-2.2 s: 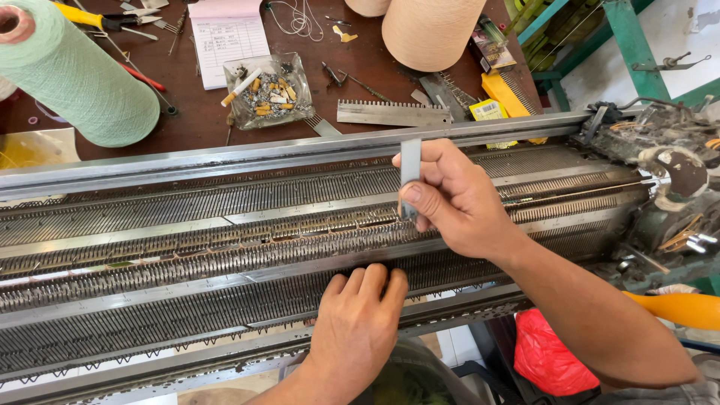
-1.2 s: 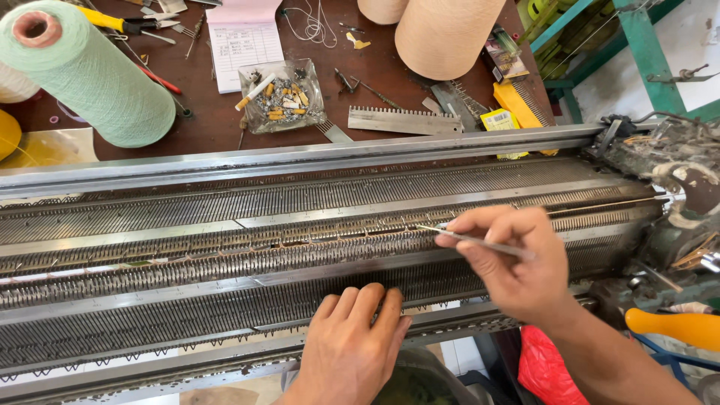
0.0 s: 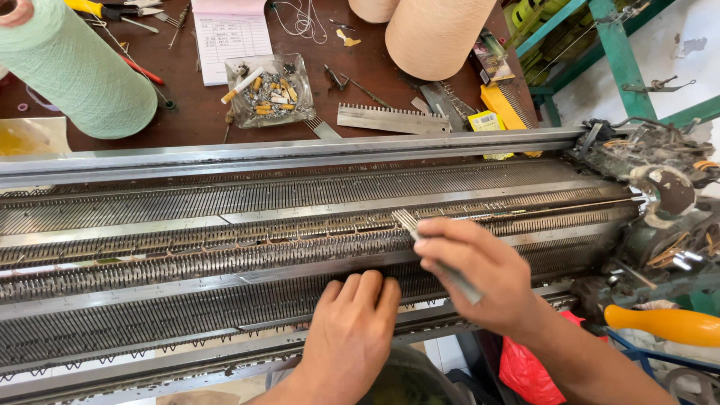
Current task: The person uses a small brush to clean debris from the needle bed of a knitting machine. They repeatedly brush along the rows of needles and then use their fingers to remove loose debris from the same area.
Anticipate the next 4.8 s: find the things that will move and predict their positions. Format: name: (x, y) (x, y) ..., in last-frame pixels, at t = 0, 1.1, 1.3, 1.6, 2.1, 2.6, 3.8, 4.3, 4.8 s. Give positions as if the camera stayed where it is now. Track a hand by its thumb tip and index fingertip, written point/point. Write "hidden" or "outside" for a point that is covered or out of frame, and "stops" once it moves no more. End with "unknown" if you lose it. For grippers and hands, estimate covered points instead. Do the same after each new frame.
gray metal pronged comb tool: (441, 263) (389, 178) (386, 176) (389, 167) (382, 187) (379, 185) (377, 299) (372, 303) (389, 291)
left hand: (379, 293)/(383, 305) (359, 176)/(361, 182) (363, 181)/(365, 184) (361, 180)/(364, 185) (367, 182)/(368, 184) (371, 186)/(372, 188) (350, 172)/(358, 185) (355, 178)/(340, 162) (313, 160)/(289, 168)
right hand: (428, 259)/(417, 247) (383, 179)/(379, 163) (382, 176)/(376, 163) (383, 168)/(377, 156) (376, 181)/(369, 170) (373, 181)/(365, 172) (393, 310)/(380, 295) (394, 308)/(377, 295) (407, 276)/(419, 291)

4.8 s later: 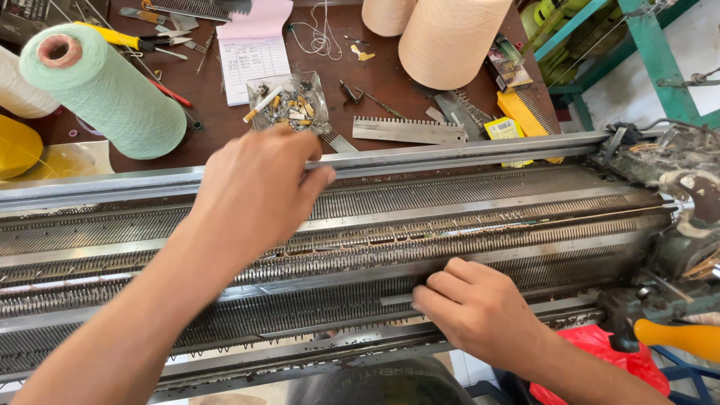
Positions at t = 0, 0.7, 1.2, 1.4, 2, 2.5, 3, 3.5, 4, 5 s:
gray metal pronged comb tool: (402, 299) (466, 280) (464, 254) (427, 186) (397, 190) (413, 168) (393, 195) (412, 193) (396, 194) (395, 194)
left hand: (328, 173)/(305, 181) (406, 306)/(400, 306) (381, 318)/(393, 320) (379, 318)/(390, 323) (378, 306)/(387, 322) (377, 309)/(394, 289) (373, 310)/(387, 321) (375, 312)/(390, 313) (382, 309)/(385, 325) (377, 317)/(389, 315)
right hand: (419, 284)/(432, 299) (453, 273)/(453, 267) (443, 256)/(438, 245) (421, 198)/(429, 187) (392, 198)/(389, 182) (408, 178)/(412, 168) (385, 196)/(380, 188) (406, 203)/(402, 187) (394, 203)/(386, 186) (392, 207)/(383, 185)

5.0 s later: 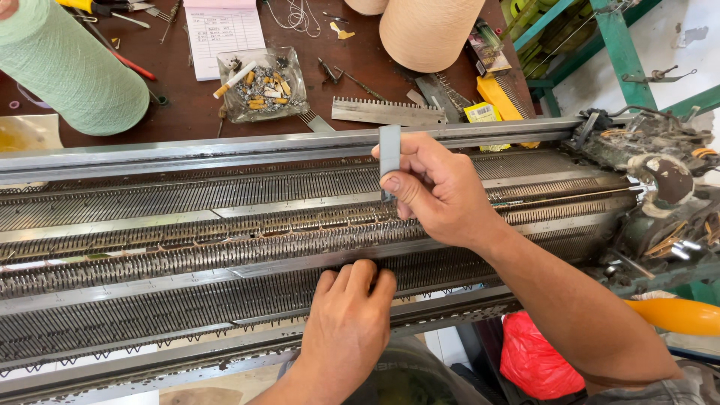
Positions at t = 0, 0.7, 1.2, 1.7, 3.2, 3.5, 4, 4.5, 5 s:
gray metal pronged comb tool: (389, 164) (391, 163) (383, 169) (380, 169) (371, 168) (374, 167) (372, 168) (441, 190) (416, 264)
right hand: (386, 177)/(376, 155) (387, 176)/(377, 152) (385, 181)/(372, 157) (382, 183)/(369, 159) (368, 169)/(350, 153) (376, 170)/(361, 148) (370, 168)/(356, 158) (427, 207)/(432, 186) (423, 269)/(401, 256)

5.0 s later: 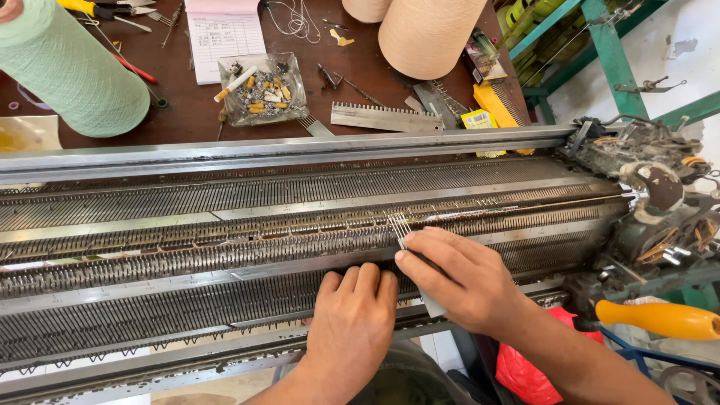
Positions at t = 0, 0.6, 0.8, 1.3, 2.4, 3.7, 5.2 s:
gray metal pronged comb tool: (417, 266) (424, 285) (413, 263) (417, 261) (472, 261) (403, 175) (405, 171)
left hand: (374, 286)/(381, 295) (375, 286)/(380, 300) (379, 281)/(380, 299) (375, 280)/(380, 298) (390, 279)/(381, 300) (370, 298)/(383, 302) (363, 249)/(346, 266)
right hand: (425, 271)/(403, 258) (431, 300)/(406, 271) (424, 264)/(397, 253) (416, 265)/(399, 255) (459, 265)/(463, 254) (399, 176)/(399, 155) (402, 173)/(401, 153)

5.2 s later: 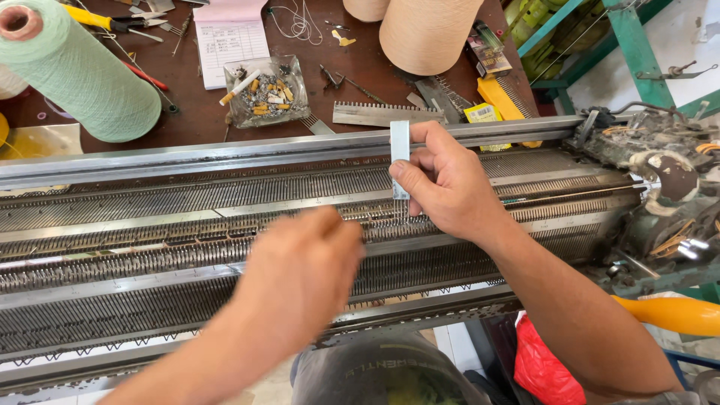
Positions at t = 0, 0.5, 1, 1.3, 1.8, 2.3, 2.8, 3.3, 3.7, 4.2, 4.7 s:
gray metal pronged comb tool: (401, 165) (397, 167) (408, 143) (393, 173) (399, 160) (459, 179) (457, 250) (424, 161) (408, 164) (414, 162) (415, 163)
left hand: (359, 243)/(343, 259) (364, 293)/(371, 302) (356, 215)/(341, 227) (375, 295)/(381, 287) (378, 297)/(388, 294) (403, 291)/(386, 302) (389, 292)/(399, 291) (381, 293)/(394, 293) (380, 291)/(395, 290) (381, 290)/(397, 277) (382, 293)/(394, 296)
right hand: (397, 168)/(396, 148) (393, 169)/(392, 150) (399, 151)/(404, 129) (389, 170)/(386, 153) (396, 168)/(396, 146) (447, 183)/(460, 169) (448, 246)/(453, 238) (417, 164)/(410, 151) (402, 165)/(395, 157) (410, 161)/(408, 159) (411, 165)/(404, 160)

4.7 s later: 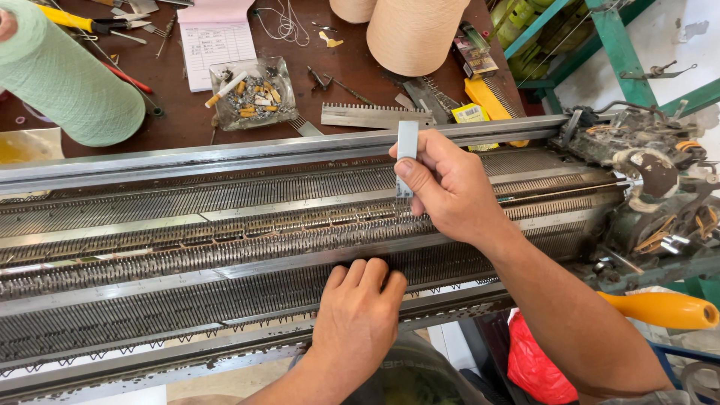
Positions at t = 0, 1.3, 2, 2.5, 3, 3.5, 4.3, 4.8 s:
gray metal pronged comb tool: (406, 163) (391, 165) (389, 164) (388, 165) (388, 170) (406, 143) (381, 175) (382, 175)
left hand: (375, 293)/(387, 297) (378, 285)/(379, 296) (376, 285)/(382, 288) (373, 287)/(382, 289) (366, 285)/(379, 300) (374, 298)/(389, 286) (369, 171)/(370, 177) (371, 173)/(374, 180)
right hand: (401, 165)/(395, 160) (385, 161)/(383, 158) (383, 161)/(380, 157) (382, 160)/(378, 158) (383, 170)/(380, 167) (397, 143)/(397, 144) (376, 168)/(373, 171) (374, 166)/(371, 170)

